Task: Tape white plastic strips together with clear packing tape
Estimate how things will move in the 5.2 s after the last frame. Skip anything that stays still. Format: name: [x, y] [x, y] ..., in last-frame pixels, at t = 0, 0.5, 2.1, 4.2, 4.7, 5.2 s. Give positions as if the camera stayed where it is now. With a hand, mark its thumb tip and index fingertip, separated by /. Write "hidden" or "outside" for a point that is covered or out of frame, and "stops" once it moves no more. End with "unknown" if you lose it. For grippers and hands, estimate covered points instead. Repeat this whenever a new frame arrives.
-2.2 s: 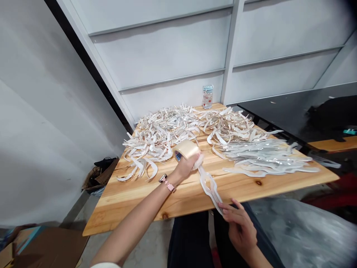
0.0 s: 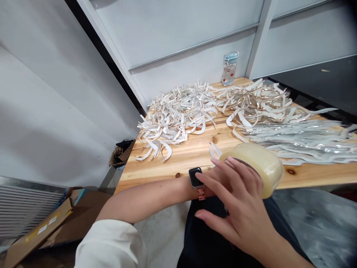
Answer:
roll of clear packing tape: [252, 169] [255, 170] [212, 139] [199, 138] [216, 145] [212, 134]
long wavy white plastic strip: [216, 153] [216, 153] [235, 177] hidden hidden hidden
right hand: [200, 208]/[203, 174] [195, 206]/[204, 163] [244, 210]/[252, 176] [310, 120]/[303, 117] [258, 122]/[250, 114] unknown

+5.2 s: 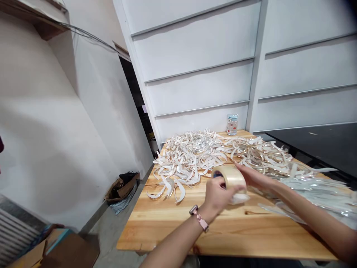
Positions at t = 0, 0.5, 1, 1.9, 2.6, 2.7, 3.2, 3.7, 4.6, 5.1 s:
roll of clear packing tape: [229, 179] [233, 181] [244, 175] [255, 173] [238, 194] [239, 191] [247, 187] [248, 187] [250, 182] [246, 200]
short curved white plastic strip: hidden hidden hidden [226, 217] [229, 226] [230, 225] [250, 244] [226, 217] [232, 214] [235, 231]
left hand: [246, 187]/[237, 188] [206, 160]/[209, 168] [197, 156]/[193, 154] [230, 205]/[227, 209] [233, 233]/[226, 224] [231, 235]/[228, 228] [226, 239]/[234, 222] [218, 218]/[214, 198] [226, 213]/[218, 199] [239, 229]/[235, 223]

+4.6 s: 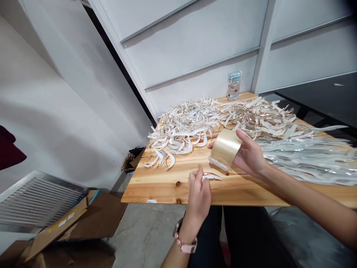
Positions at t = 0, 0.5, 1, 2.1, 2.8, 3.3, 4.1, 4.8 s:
roll of clear packing tape: [225, 149] [221, 165] [223, 164] [231, 162] [240, 158] [213, 163] stops
short curved white plastic strip: [210, 176] [210, 189] [210, 194] [215, 195] [214, 190] [214, 192] [214, 196] [215, 195]
left hand: [204, 176]/[201, 165] [213, 188]/[211, 183] [205, 189]/[224, 211] [215, 191]/[224, 204] [216, 191]/[225, 209] unknown
right hand: [233, 132]/[216, 135] [210, 182]/[205, 179] [213, 171]/[207, 173] [219, 180]/[214, 176] [223, 170]/[213, 166] [211, 174]/[203, 174] [212, 171]/[203, 174] [208, 173]/[200, 178]

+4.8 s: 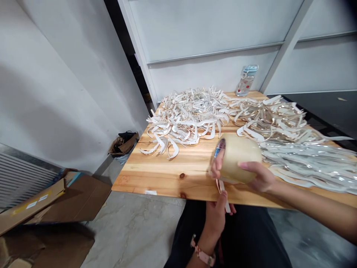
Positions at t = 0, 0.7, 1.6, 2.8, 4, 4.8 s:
roll of clear packing tape: [237, 159] [249, 138] [236, 150] [223, 160] [234, 160] [233, 149]
short curved white plastic strip: [223, 191] [221, 183] [220, 185] [221, 190] [221, 192] [218, 175]
left hand: [226, 187]/[228, 199] [224, 188]/[230, 202] [224, 188]/[230, 201] [224, 188]/[230, 204] [216, 193]/[228, 209] [227, 184]/[231, 193]
right hand: [233, 168]/[218, 172] [240, 150]/[224, 150] [239, 148]/[224, 149] [223, 165]/[212, 163] [227, 163]/[216, 165] [228, 151]/[216, 155]

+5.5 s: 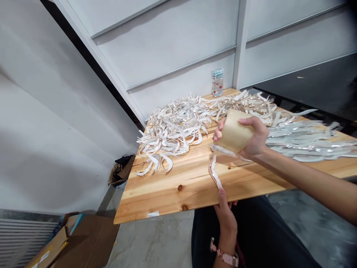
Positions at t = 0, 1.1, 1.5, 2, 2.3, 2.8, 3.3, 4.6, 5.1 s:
roll of clear packing tape: [234, 132] [216, 163] [214, 161] [205, 147] [207, 141] [237, 138] [219, 157] hidden [230, 142]
short curved white plastic strip: [214, 173] [219, 188] [219, 186] [211, 177] [212, 175] [213, 172] [216, 187] hidden [213, 175]
right hand: [237, 124]/[224, 131] [214, 164]/[205, 172] [211, 160]/[201, 170] [199, 147]/[194, 152] [202, 137]/[197, 142] [215, 159]/[202, 157] [207, 183]/[198, 175] unknown

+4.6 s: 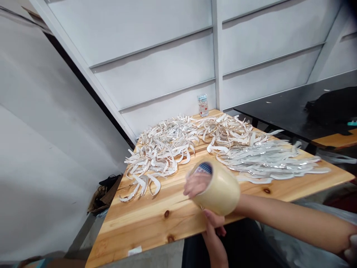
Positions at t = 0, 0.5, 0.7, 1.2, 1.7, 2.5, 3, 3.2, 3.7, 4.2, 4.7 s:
roll of clear packing tape: hidden [213, 164] [203, 166] [209, 153] [195, 169] [192, 179] [204, 178] [194, 190] [205, 175] [207, 167] [206, 173]
short curved white plastic strip: hidden [201, 198] [202, 200] [201, 197] [200, 201] [205, 209] [206, 211] [207, 216] [205, 206] [197, 198] [199, 207]
left hand: [203, 212]/[215, 225] [208, 212]/[218, 222] [208, 212]/[217, 223] [208, 211]/[218, 226] [208, 211]/[215, 221] [208, 211]/[217, 224] [210, 210]/[219, 224] [209, 210]/[218, 224] [210, 210]/[220, 225] [208, 212]/[226, 232] [202, 213]/[194, 211]

